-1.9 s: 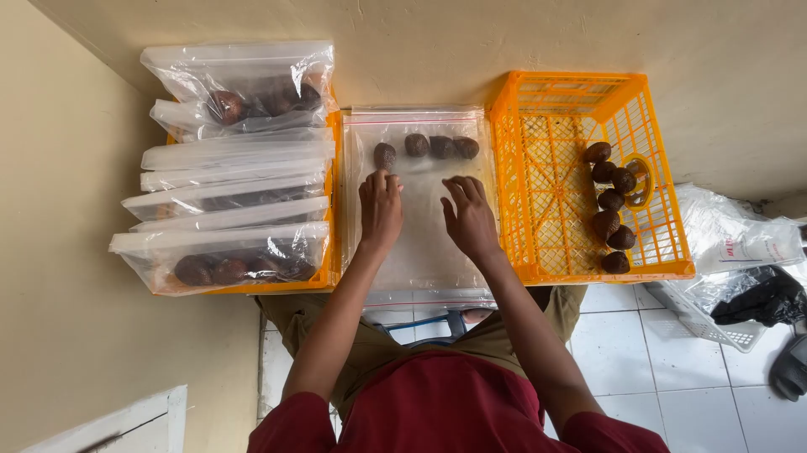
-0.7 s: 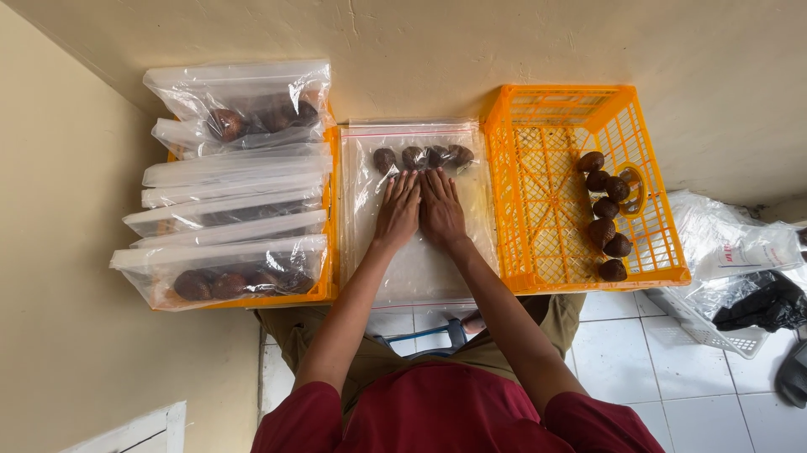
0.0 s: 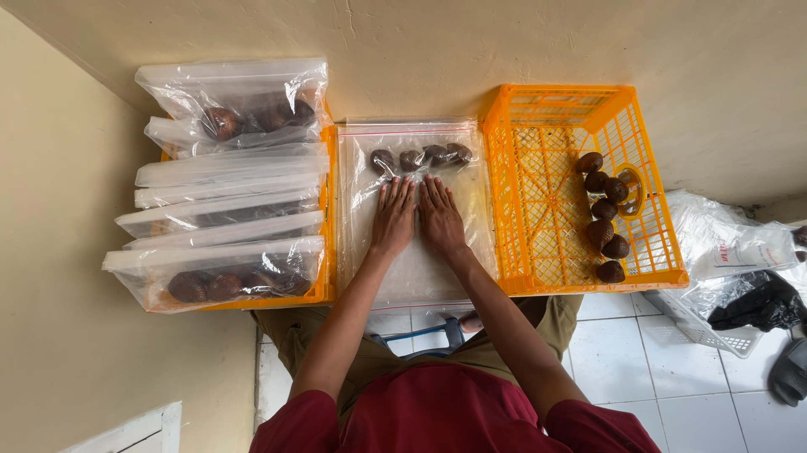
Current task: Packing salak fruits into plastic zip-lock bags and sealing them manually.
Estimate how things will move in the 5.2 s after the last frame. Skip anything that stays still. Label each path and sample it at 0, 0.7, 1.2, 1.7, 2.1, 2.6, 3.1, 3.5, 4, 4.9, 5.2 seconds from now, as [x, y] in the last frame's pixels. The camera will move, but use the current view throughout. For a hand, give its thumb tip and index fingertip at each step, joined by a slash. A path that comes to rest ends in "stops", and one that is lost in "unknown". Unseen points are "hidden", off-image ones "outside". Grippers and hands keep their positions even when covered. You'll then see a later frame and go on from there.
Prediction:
clear zip-lock bag with four salak fruits: [416, 214] [414, 214] [415, 219] [416, 219] [418, 221] [417, 206] [426, 160] [432, 145] [427, 155] stops
left hand: [413, 207]/[413, 184] [415, 253]/[419, 227] [417, 277]/[421, 252] [416, 264]/[419, 256] [417, 263]/[419, 257] [433, 245]/[420, 234] [365, 138]/[352, 128] [401, 99]/[393, 99] [411, 125]/[406, 122] stops
right hand: [419, 206]/[420, 183] [425, 252]/[419, 226] [424, 278]/[420, 254] [430, 306]/[427, 303] [440, 309]/[428, 301] [452, 234]/[442, 233] [486, 126]/[467, 123] [427, 118]/[429, 89] [417, 122]/[418, 120] [417, 129]/[420, 129] [413, 136]/[419, 126]

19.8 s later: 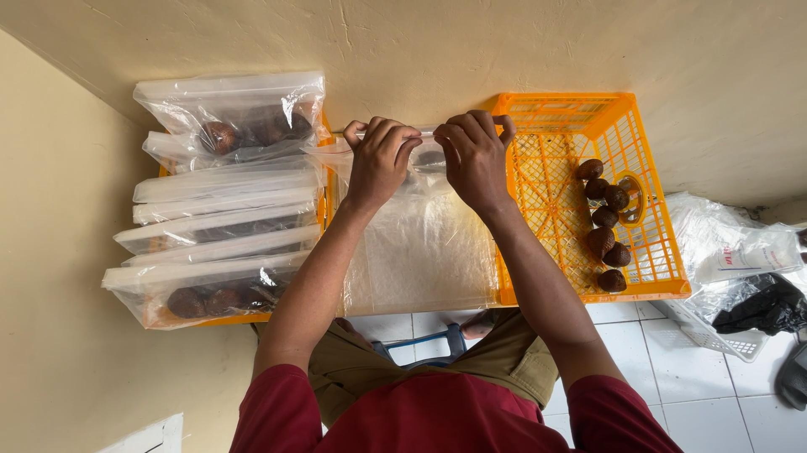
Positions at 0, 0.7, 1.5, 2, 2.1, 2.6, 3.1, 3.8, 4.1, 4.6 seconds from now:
clear zip-lock bag with four salak fruits: [417, 161] [418, 165] [423, 164] [427, 164] [426, 164] [426, 166] [427, 169] [430, 169] stops
right hand: [438, 132]/[439, 136] [427, 139]/[427, 141] [433, 139]/[433, 138] [437, 135]/[439, 138] [435, 138]/[435, 136] [432, 145]/[426, 146] [426, 148]/[423, 147] [429, 145]/[430, 145] stops

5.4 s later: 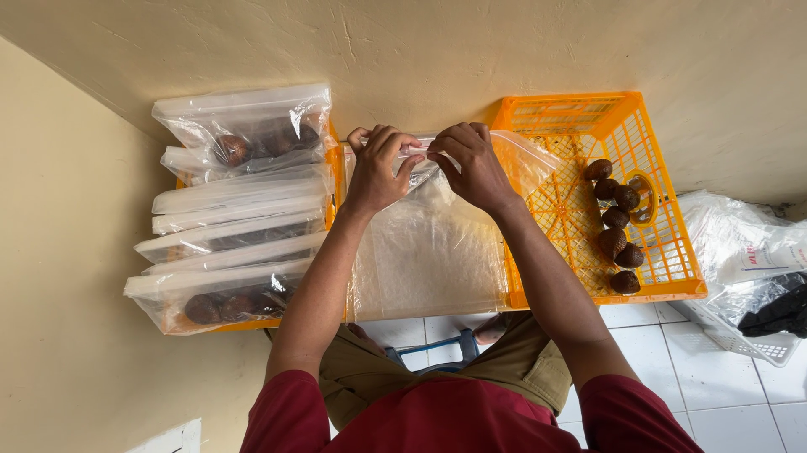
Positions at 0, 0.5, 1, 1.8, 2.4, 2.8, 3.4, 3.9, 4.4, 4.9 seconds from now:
clear zip-lock bag with four salak fruits: [438, 171] [437, 170] [437, 172] [431, 155] [429, 156] [428, 156] [429, 165] [423, 183] stops
left hand: [424, 155]/[419, 150] [421, 152]/[415, 149] [422, 149]/[418, 151] [332, 119]/[332, 124] [317, 78]/[318, 84] [315, 88]/[324, 90] [334, 126]/[334, 112] [331, 136]/[330, 136] [331, 137]/[342, 134] [337, 149]/[344, 139]
right hand: [431, 155]/[431, 154] [432, 151]/[434, 151] [425, 154]/[426, 153] [550, 143]/[551, 135] [559, 79]/[552, 73] [564, 90]/[562, 95] [551, 140]/[557, 108] [546, 135]/[548, 125] [555, 127]/[551, 113] [551, 139]/[545, 122]

